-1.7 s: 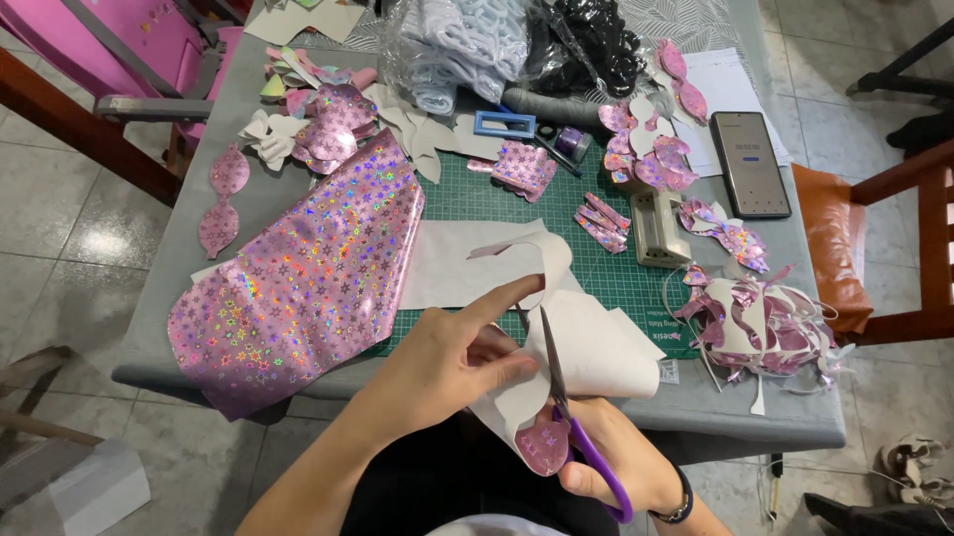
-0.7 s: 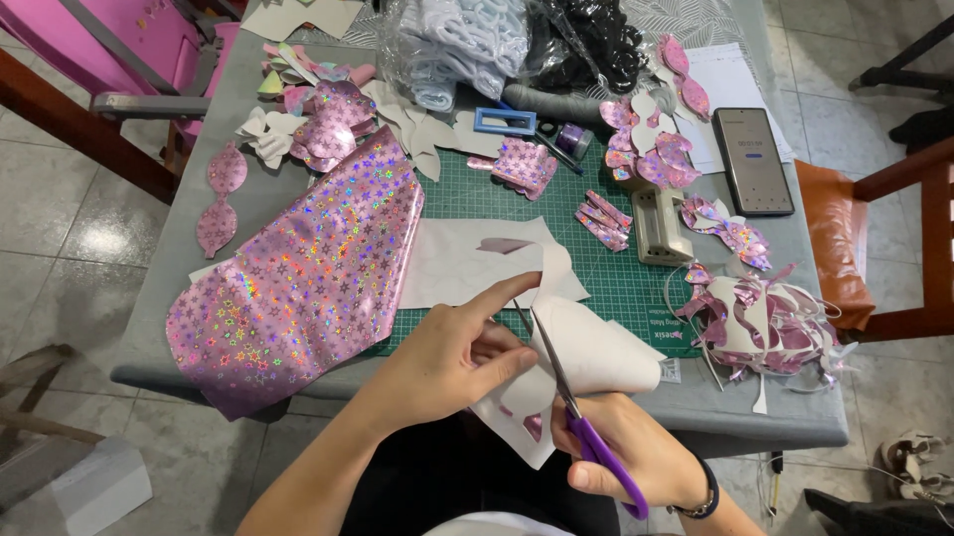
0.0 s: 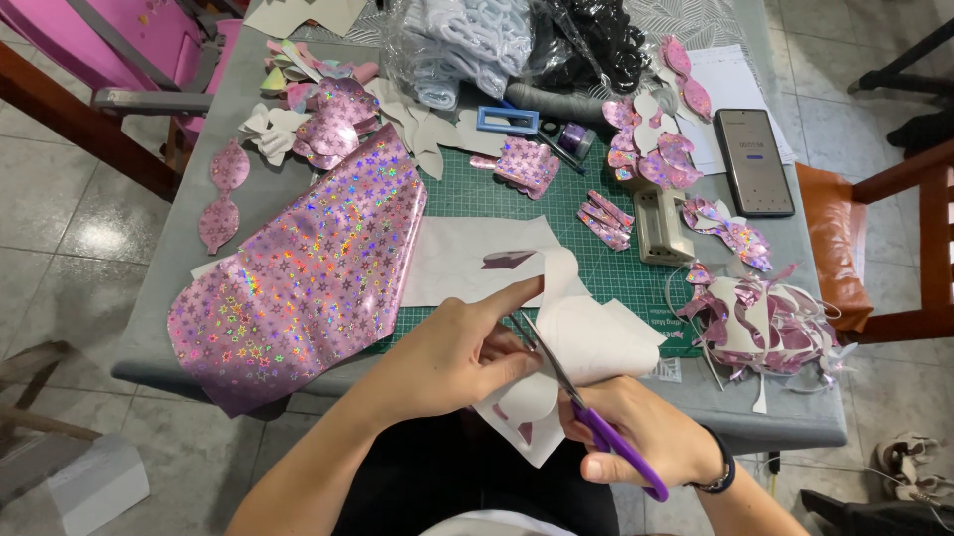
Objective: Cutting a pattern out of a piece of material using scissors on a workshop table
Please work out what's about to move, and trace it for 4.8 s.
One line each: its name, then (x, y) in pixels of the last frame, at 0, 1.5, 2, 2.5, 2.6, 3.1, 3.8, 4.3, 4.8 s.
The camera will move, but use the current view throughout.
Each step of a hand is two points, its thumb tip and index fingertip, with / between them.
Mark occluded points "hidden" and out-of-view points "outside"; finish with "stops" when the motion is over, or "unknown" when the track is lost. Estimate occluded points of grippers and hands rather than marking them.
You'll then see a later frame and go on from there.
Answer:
purple-handled scissors: (580, 408) (581, 405) (540, 424) (529, 432) stops
white-backed pink holographic sheet: (574, 350) (565, 352) (562, 364) (557, 370) (557, 370) (554, 367) (557, 376) stops
left hand: (533, 366)/(558, 285) (540, 368)/(538, 287) (521, 363)/(516, 376) (514, 381)/(508, 397) (515, 382)/(509, 399) (515, 381)/(508, 395) (512, 370)/(515, 377) stops
right hand: (590, 468)/(591, 442) (582, 462)/(595, 448) (526, 461)/(533, 469) (515, 468)/(516, 473) (514, 467)/(517, 474) (504, 462)/(516, 483) (509, 471)/(519, 488) (505, 470)/(523, 498) (505, 464)/(525, 498)

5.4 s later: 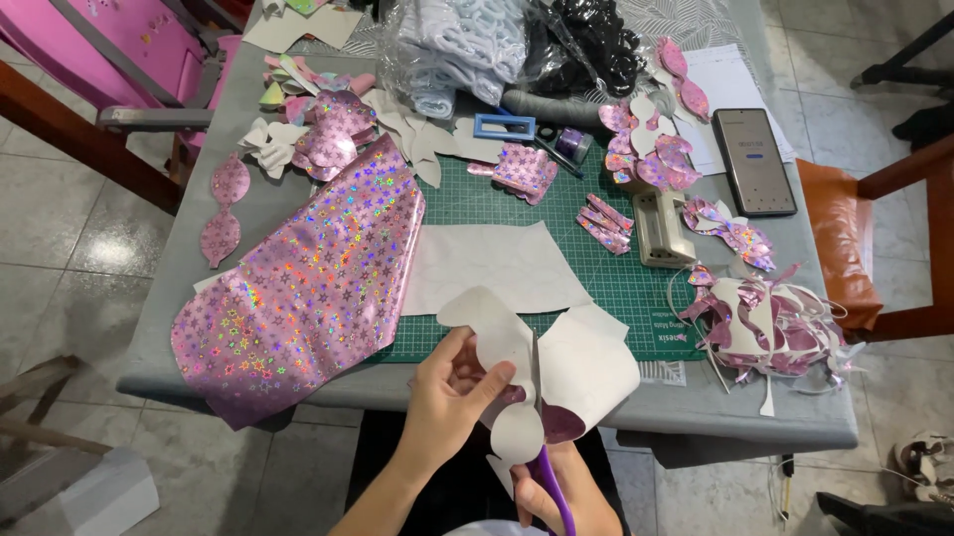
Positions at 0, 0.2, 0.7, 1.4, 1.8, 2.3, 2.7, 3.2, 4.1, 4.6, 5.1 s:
purple-handled scissors: (541, 444) (541, 445) (542, 449) (537, 450) (541, 444) (537, 439) (538, 439) (595, 482) (522, 416) stops
white-backed pink holographic sheet: (563, 372) (563, 373) (564, 375) (560, 376) (564, 376) (562, 377) (562, 379) (532, 363) (546, 362) stops
left hand: (512, 364)/(488, 368) (517, 373)/(489, 359) (520, 388)/(487, 368) (516, 381)/(487, 365) (520, 385)/(487, 371) (512, 378)/(479, 368) (509, 370)/(481, 360) (490, 340)/(466, 309) (501, 364)/(468, 337) (506, 371)/(474, 327) (502, 372)/(473, 316)
right hand: (516, 481)/(507, 418) (513, 480)/(510, 466) (520, 478)/(512, 474) (506, 471)/(494, 454) (524, 473)/(498, 467) (516, 473)/(498, 431) (544, 486)/(509, 480) (577, 524)/(600, 529) (525, 465)/(505, 461) (525, 467)/(501, 459) (522, 464)/(512, 470)

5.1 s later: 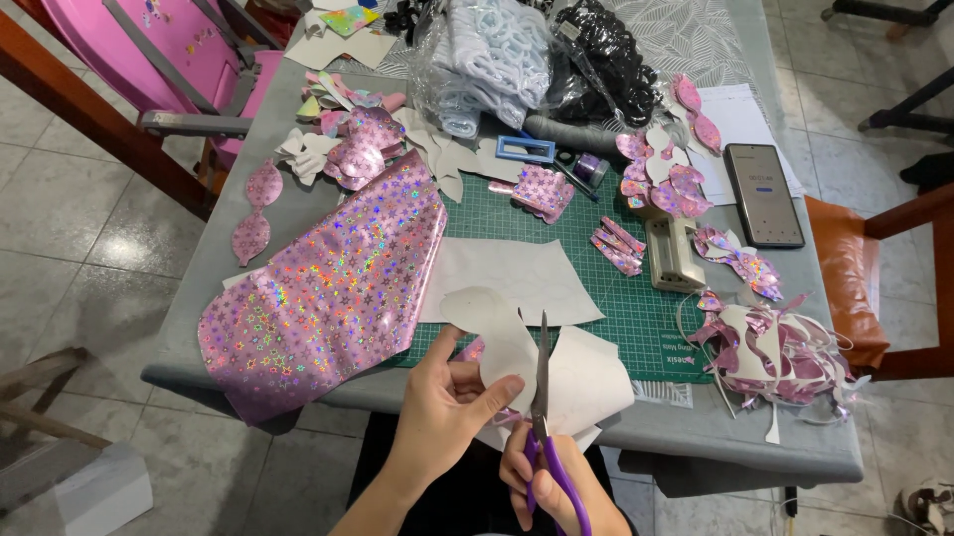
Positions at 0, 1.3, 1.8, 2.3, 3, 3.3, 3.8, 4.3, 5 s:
purple-handled scissors: (540, 432) (553, 433) (554, 437) (560, 430) (565, 428) (568, 432) stops
left hand: (519, 382)/(492, 328) (524, 389)/(503, 335) (521, 379)/(490, 351) (528, 386)/(495, 347) (534, 391)/(521, 315) (529, 394)/(524, 309) (534, 395)/(527, 307) (531, 404)/(530, 306) (533, 416)/(534, 319)
right hand: (537, 471)/(523, 480) (555, 486)/(551, 489) (553, 495)/(556, 495) (568, 492)/(566, 487) (579, 497)/(570, 479) (576, 497)/(579, 478) (579, 503)/(572, 479) (578, 506)/(587, 480) (586, 505)/(580, 469)

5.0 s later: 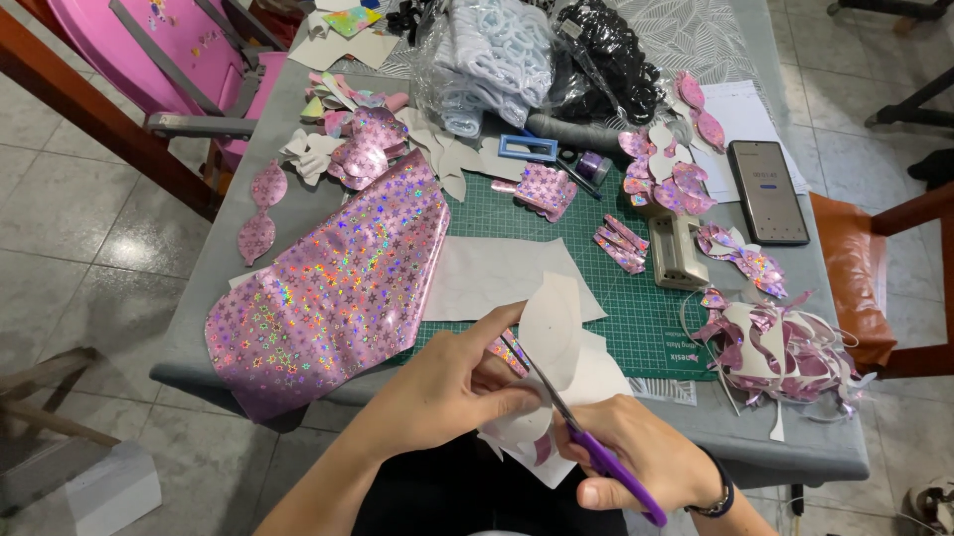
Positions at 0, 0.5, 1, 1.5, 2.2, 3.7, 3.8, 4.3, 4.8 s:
purple-handled scissors: (572, 427) (574, 428) (575, 426) (559, 421) (547, 438) (543, 441) (541, 441) (550, 440) (551, 442)
left hand: (537, 409)/(537, 313) (538, 408)/(546, 312) (537, 408)/(548, 316) (525, 366)/(520, 377) (524, 370)/(516, 369) (527, 383)/(525, 370) (526, 365)/(516, 365) (529, 361)/(531, 365) (532, 367)/(532, 370)
right hand: (589, 495)/(583, 461) (589, 492)/(588, 465) (575, 490)/(593, 467) (546, 475)/(557, 466) (542, 488)/(539, 492) (515, 473)/(532, 488) (512, 475)/(534, 489) (547, 480)/(508, 434) (535, 480)/(533, 471)

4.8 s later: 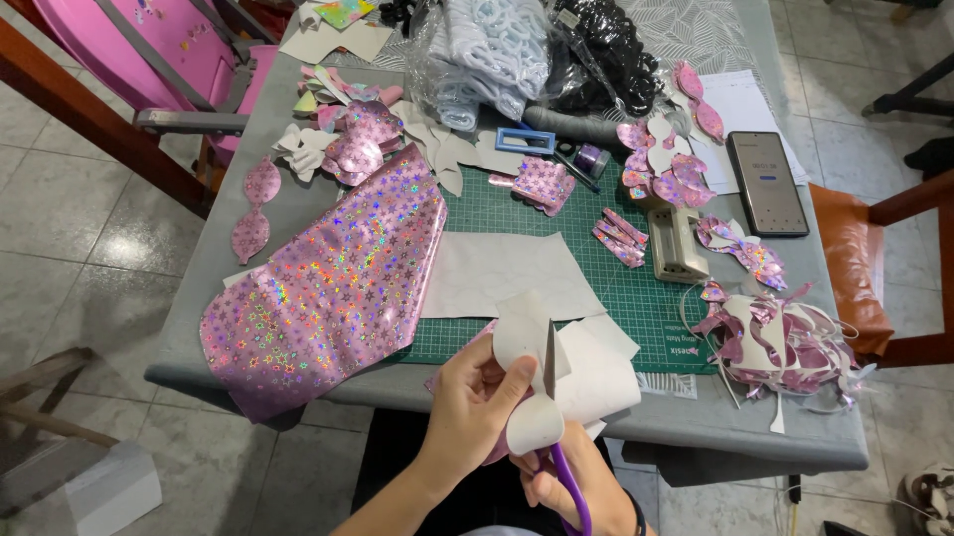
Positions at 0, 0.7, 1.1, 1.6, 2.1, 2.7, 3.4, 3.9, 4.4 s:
purple-handled scissors: (552, 439) (550, 430) (551, 429) (554, 423) (551, 422) stops
left hand: (531, 363)/(531, 367) (531, 365)/(533, 363) (529, 364)/(535, 358) (534, 370)/(535, 371) (527, 364)/(525, 380) (529, 367)/(527, 386) (527, 374)/(532, 377) (528, 368)/(523, 380) (530, 367)/(530, 374)
right hand: (536, 479)/(534, 468) (535, 468)/(514, 440) (532, 460)/(508, 418) (546, 459)/(523, 438) (531, 462)/(535, 488) (540, 468)/(529, 483) (545, 472)/(523, 472) (534, 472)/(542, 480) (544, 475)/(549, 459)

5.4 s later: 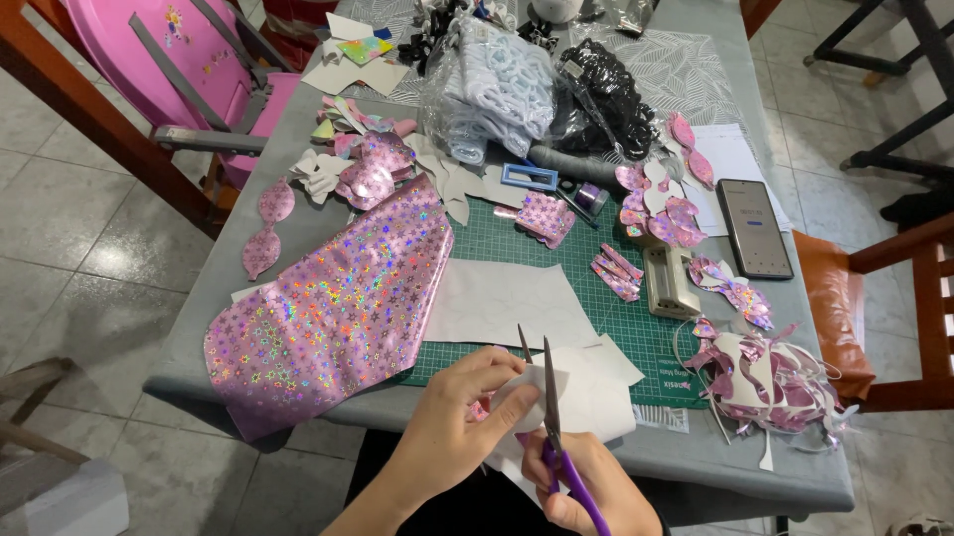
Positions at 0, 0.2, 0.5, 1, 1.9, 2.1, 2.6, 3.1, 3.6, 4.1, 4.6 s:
purple-handled scissors: (555, 444) (558, 443) (562, 446) (560, 442) (567, 444) (559, 439) (538, 426) (536, 398) (539, 274) (602, 245) (664, 241)
white-backed pink holographic sheet: (571, 398) (573, 397) (574, 398) (575, 397) (577, 396) (575, 396) (575, 396) (575, 399) (527, 395) stops
white bow-shaped cutout: hidden hidden hidden hidden hidden hidden (528, 398) (531, 372) (525, 252) (539, 258) (600, 277)
left hand: (535, 392)/(530, 401) (533, 390)/(525, 407) (531, 388)/(535, 398) (536, 394)/(537, 407) (533, 387)/(530, 401) (529, 377)/(520, 402) (529, 373)/(531, 391) (531, 347)/(535, 365) (530, 221)/(530, 241) (547, 247)/(552, 221) (541, 356)/(561, 302)
right hand: (555, 507)/(556, 489) (551, 502)/(563, 489) (551, 502)/(569, 492) (557, 497)/(565, 484) (554, 494)/(575, 486) (543, 491)/(562, 485) (517, 472)/(525, 484) (514, 432)/(522, 453) (509, 295)/(519, 324) (540, 268)/(552, 276) (626, 245)/(632, 280)

